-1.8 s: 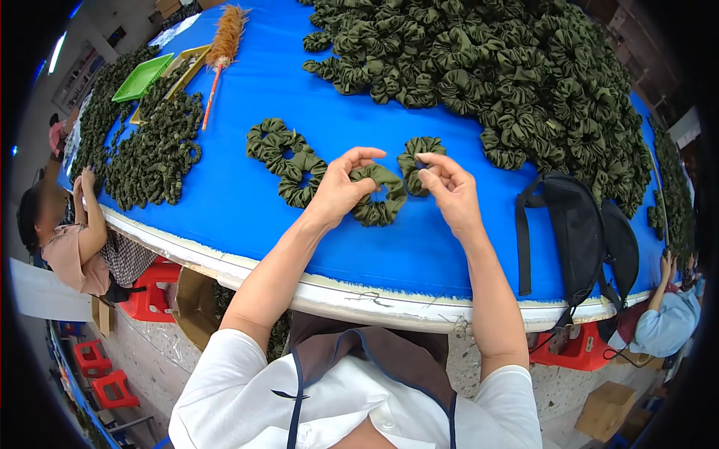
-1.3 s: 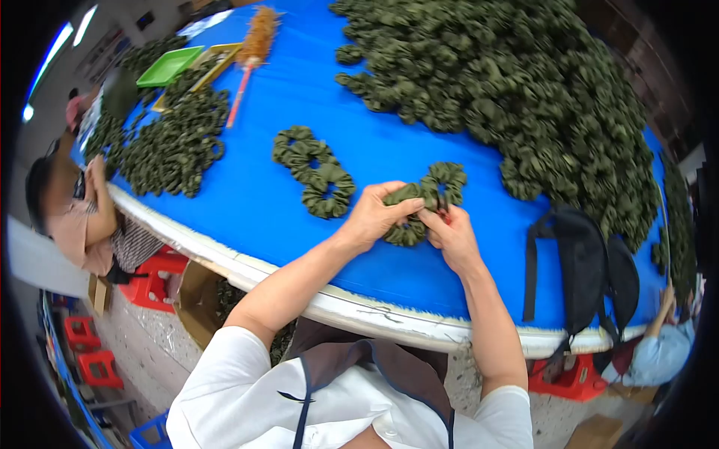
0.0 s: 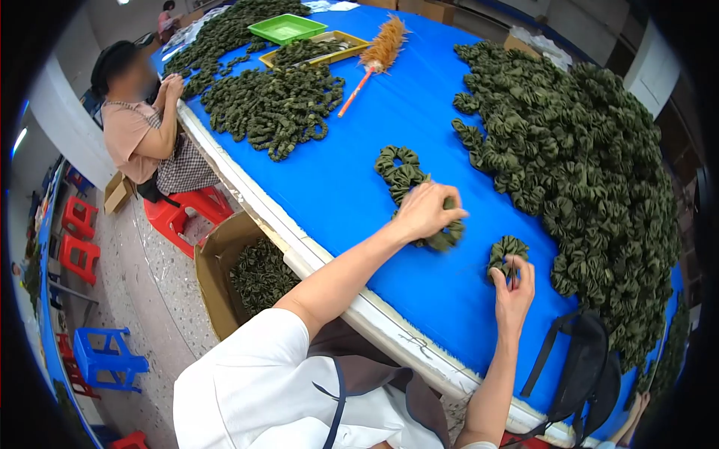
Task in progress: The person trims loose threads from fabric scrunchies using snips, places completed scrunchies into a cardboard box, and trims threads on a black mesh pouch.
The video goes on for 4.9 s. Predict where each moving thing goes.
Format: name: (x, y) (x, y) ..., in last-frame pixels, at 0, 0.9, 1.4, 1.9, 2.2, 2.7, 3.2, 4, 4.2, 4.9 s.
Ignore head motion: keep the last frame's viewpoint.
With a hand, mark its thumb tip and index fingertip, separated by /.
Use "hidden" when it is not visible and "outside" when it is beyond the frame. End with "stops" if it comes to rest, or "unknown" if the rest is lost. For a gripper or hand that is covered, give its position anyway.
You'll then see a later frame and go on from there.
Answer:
olive green scrunchie: (443, 229) (422, 216) stops
olive green scrunchie: (507, 258) (482, 271) (476, 271) (477, 269) (477, 268) (476, 270) (480, 294) (468, 293) (464, 296) (458, 295)
red-handled thread snips: (513, 275) (516, 278) (510, 279) (509, 283) (530, 276) (534, 276) (527, 275) (504, 286) (510, 286) (531, 283)
left hand: (461, 216)/(455, 212) (490, 259)/(494, 254) (488, 256)/(489, 259) unknown
right hand: (493, 273)/(505, 261) (503, 269)/(505, 260) (496, 278)/(501, 261) (495, 279)/(498, 265) (511, 274)/(519, 262) (518, 270)/(519, 267) (511, 271)/(512, 268) (498, 285)/(496, 286) (498, 288)/(496, 289) (538, 274)/(530, 268)

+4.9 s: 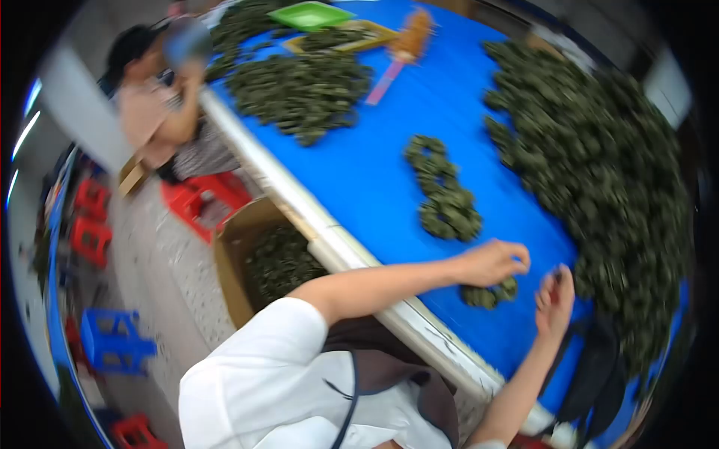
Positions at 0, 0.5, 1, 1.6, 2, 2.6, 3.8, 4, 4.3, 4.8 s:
olive green scrunchie: (489, 291) (477, 278) (478, 277) (484, 271) (481, 266) (479, 259) (484, 248) stops
red-handled thread snips: (556, 283) (553, 282) (526, 275) hidden hidden (588, 392) (570, 428) (561, 418) (526, 414) (526, 421)
black mesh pouch: (592, 368) (592, 368) (592, 368) (592, 368) (592, 368) (592, 368) (593, 373) (593, 378) (573, 374) (567, 369)
left hand: (522, 268)/(522, 270) (521, 262)/(525, 264) (526, 258)/(527, 259) (515, 269)/(511, 272) (515, 266)/(510, 268) (519, 260)/(514, 265) (553, 301)/(561, 294) (565, 355)/(576, 349) (556, 370)/(566, 350) (547, 364)/(562, 336)
right hand: (563, 275)/(556, 269) (543, 279)/(538, 283) (513, 276)/(512, 280) (585, 316)/(592, 310) (587, 400)/(595, 393) (583, 399)/(590, 396) (569, 420)/(577, 417) (560, 416)/(570, 414) (526, 411)/(537, 408) (525, 405)/(530, 406)

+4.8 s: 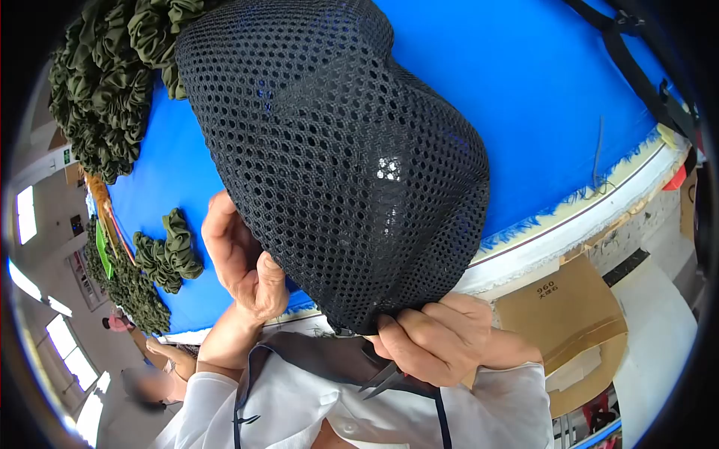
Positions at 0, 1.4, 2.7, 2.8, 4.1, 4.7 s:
olive green scrunchie: hidden hidden (155, 131) (155, 181) (175, 276) (167, 283)
red-handled thread snips: (385, 377) (531, 299) hidden hidden hidden hidden
black mesh pouch: (343, 163) (344, 97) (320, 95) stops
left hand: (278, 256)/(229, 187) (318, 261)/(293, 232) (249, 336)/(250, 331) (249, 361)/(251, 354) (146, 258)/(150, 248) (140, 271)/(138, 249)
right hand: (378, 322)/(383, 323) (512, 279)/(525, 269) (162, 150)/(165, 141) (162, 192)/(161, 185) (160, 258)/(151, 251) (147, 250)/(140, 240)

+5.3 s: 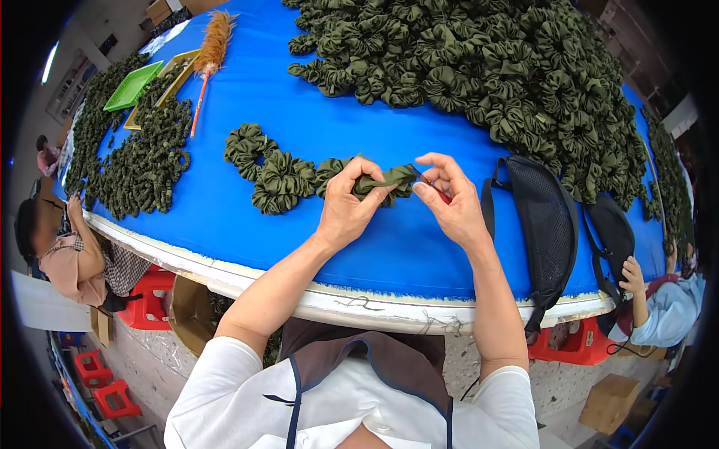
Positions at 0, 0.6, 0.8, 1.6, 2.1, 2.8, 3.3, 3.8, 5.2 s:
olive green scrunchie: (388, 183) (385, 186) (382, 179) (381, 179) (380, 179) (387, 180) (396, 184) (345, 180) (330, 166)
red-handled thread snips: (434, 189) (425, 186) (428, 191) (425, 191) (425, 194) (427, 182) (454, 172) (426, 137) hidden
right hand: (415, 187)/(418, 168) (408, 191)/(409, 173) (408, 192)/(411, 175) (406, 197)/(409, 180) (403, 198)/(406, 182) (408, 186)/(404, 180) (435, 169)/(421, 183) (403, 137)/(404, 134) (436, 109)/(438, 105)

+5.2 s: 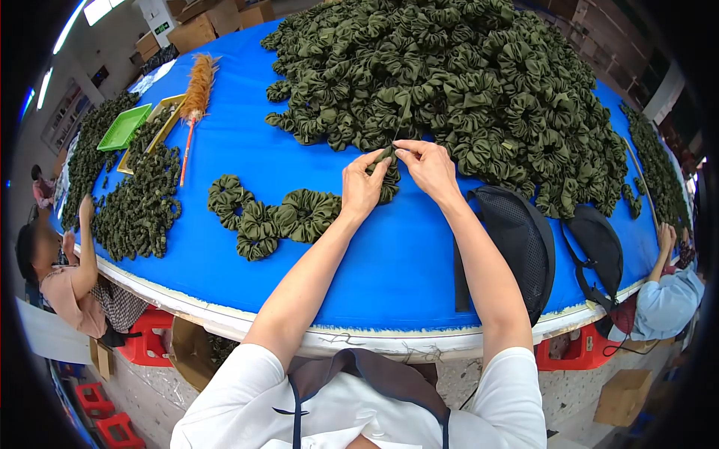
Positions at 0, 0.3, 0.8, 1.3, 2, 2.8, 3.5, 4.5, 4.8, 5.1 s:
olive green scrunchie: (384, 175) (388, 184) (379, 235) (373, 228) (375, 230) (370, 221) (373, 221) (381, 251) (358, 234) (346, 213)
red-handled thread snips: hidden hidden (433, 205) (411, 217) (419, 222) (425, 223) (433, 216) (408, 226) (425, 207) (431, 225)
left hand: (386, 161)/(384, 153) (384, 166)/(390, 161) (378, 216)/(383, 211) (371, 212)/(375, 204) (380, 223)/(383, 212) (378, 234)/(385, 221) (378, 236)/(387, 226) (393, 231)/(389, 222) (362, 215)/(360, 215) (341, 200)/(339, 194)
right hand: (401, 153)/(404, 147) (413, 169)/(410, 164) (415, 204)/(415, 205) (396, 219)/(395, 212) (407, 219)/(406, 213) (410, 224)/(410, 214) (411, 214)/(409, 215) (395, 235)/(394, 236) (407, 211)/(403, 211) (363, 217)/(360, 210)

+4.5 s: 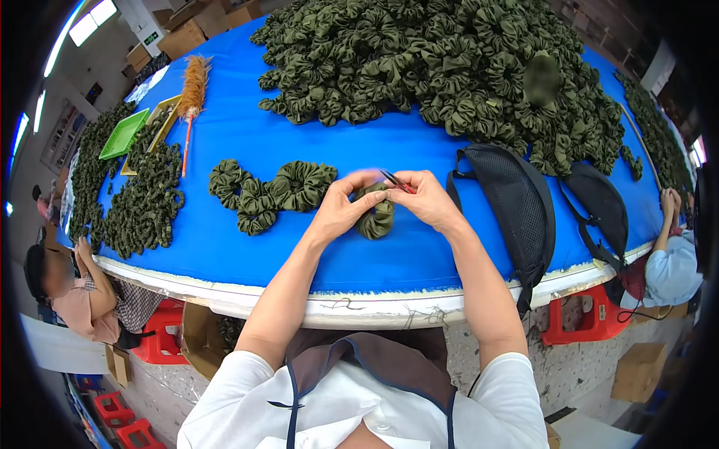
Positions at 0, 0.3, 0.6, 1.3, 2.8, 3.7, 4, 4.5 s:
olive green scrunchie: (374, 211) (351, 197) (338, 178) (394, 246) (270, 182) stops
olive green scrunchie: hidden hidden hidden hidden (384, 94) (380, 95) (364, 131) (338, 183)
red-handled thread snips: (398, 183) (412, 164) (418, 178) (435, 226) (405, 96) (416, 112) (420, 118) (388, 172)
left hand: (382, 187)/(378, 180) (351, 176)/(350, 177) (330, 164)/(328, 159) (400, 233)/(408, 213) (388, 71)/(388, 71) (377, 81)/(376, 75) (358, 109)/(365, 104) (332, 152)/(344, 149)
right hand: (385, 193)/(385, 195) (394, 169)/(392, 170) (351, 176)/(349, 171) (414, 229)/(409, 251) (391, 97)/(388, 101) (398, 74)/(392, 69) (401, 118)/(396, 107) (367, 176)/(358, 155)

